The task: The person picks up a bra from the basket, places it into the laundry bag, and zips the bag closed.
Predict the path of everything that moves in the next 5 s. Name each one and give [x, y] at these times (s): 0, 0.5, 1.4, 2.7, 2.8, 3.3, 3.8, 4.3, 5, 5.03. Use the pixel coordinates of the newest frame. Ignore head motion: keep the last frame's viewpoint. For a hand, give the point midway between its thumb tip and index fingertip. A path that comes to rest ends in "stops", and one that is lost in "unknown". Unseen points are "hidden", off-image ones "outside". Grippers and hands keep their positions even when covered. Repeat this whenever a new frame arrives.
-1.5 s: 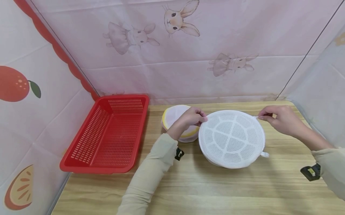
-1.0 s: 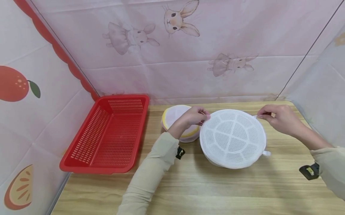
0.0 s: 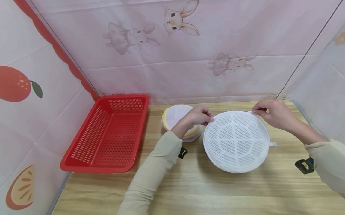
right hand: [250, 113] [254, 113] [253, 112] [249, 111] [249, 111] [252, 112] [257, 114] [258, 114] [251, 108] [251, 108]

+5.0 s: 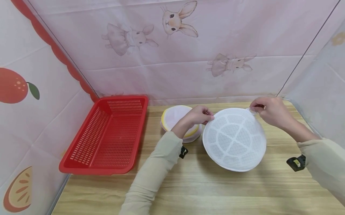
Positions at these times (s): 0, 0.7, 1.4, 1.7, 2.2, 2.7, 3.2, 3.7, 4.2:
large white mesh laundry bag: [234, 140] [234, 140] [234, 140] [233, 137] [234, 135] [234, 135] [233, 134] [232, 133] [230, 134]
left hand: [211, 118] [210, 118] [209, 118] [207, 119] [205, 123] [203, 133] [203, 131] stops
right hand: [250, 108] [252, 111] [253, 111] [250, 111] [255, 118] [261, 132] [258, 131] [255, 130] [252, 133]

